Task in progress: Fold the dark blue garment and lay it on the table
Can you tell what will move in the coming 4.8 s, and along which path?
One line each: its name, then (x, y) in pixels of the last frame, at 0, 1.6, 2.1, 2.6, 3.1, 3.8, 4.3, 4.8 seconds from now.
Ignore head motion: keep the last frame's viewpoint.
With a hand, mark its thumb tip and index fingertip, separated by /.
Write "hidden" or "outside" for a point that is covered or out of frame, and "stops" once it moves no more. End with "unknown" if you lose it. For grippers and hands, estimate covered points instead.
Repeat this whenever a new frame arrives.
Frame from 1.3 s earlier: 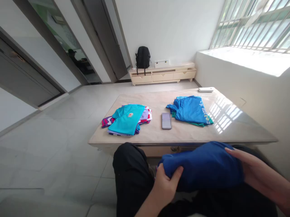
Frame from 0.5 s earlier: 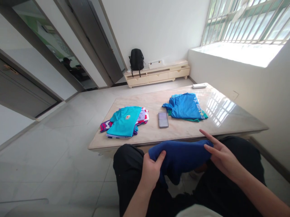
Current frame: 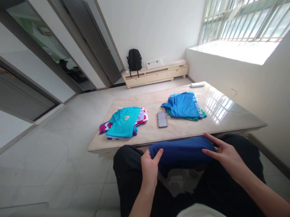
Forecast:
dark blue polo shirt: (182, 154) (182, 160) (192, 169) (184, 107) (190, 58) (188, 106) stops
left hand: (163, 148)/(160, 145) (159, 152)/(160, 154) (160, 163)/(158, 154) (156, 76)/(155, 79) (167, 58)/(167, 56) (154, 119)/(154, 119) (132, 126)/(127, 123) (131, 126)/(128, 124)
right hand: (203, 147)/(205, 133) (206, 158)/(206, 159) (229, 166)/(229, 161) (216, 67)/(215, 73) (215, 45)/(217, 44) unknown

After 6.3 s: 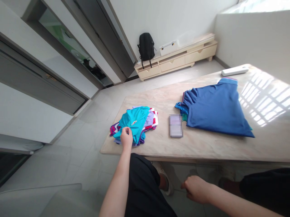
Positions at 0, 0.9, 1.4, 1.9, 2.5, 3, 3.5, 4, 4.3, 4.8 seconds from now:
right hand: (191, 195)/(186, 193) (191, 195)/(186, 194) (187, 191)/(183, 193) (181, 134)/(178, 127) (183, 135)/(179, 129) (183, 135)/(179, 131) (184, 136)/(179, 129) (184, 135)/(179, 132) (184, 135)/(179, 132) (185, 136)/(179, 129)

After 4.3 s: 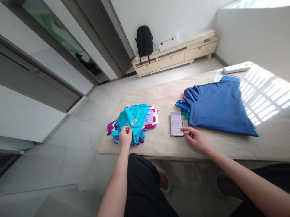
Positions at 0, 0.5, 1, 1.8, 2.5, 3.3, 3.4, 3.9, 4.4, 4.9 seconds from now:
right hand: (186, 134)/(181, 131) (187, 135)/(181, 127) (187, 135)/(181, 130) (187, 136)/(180, 126) (187, 134)/(181, 128) (184, 139)/(177, 128) (184, 140)/(176, 128) (184, 139)/(176, 127) (184, 137)/(179, 123) (186, 135)/(181, 124)

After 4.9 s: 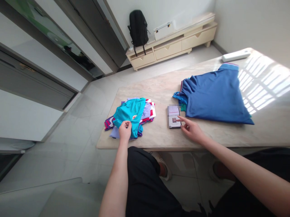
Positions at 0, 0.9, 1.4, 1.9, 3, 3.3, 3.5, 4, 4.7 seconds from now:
left hand: (131, 122)/(130, 123) (131, 122)/(131, 123) (131, 123)/(131, 123) (155, 131)/(157, 129) (193, 184)/(192, 182) stops

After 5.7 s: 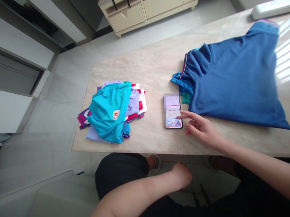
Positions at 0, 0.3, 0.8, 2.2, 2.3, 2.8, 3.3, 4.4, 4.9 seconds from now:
right hand: (186, 125)/(180, 112) (187, 125)/(180, 113) (187, 124)/(181, 110) (186, 128)/(177, 117) (185, 130)/(175, 120) (189, 123)/(183, 122) (188, 127)/(180, 126) (188, 124)/(181, 121) (186, 125)/(179, 118)

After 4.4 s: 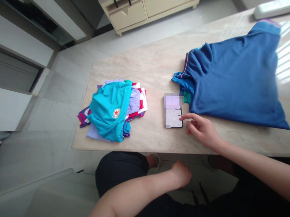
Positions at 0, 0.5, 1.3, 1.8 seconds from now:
right hand: (188, 123)/(181, 120) (187, 125)/(179, 118) (185, 129)/(177, 124) (185, 125)/(178, 118)

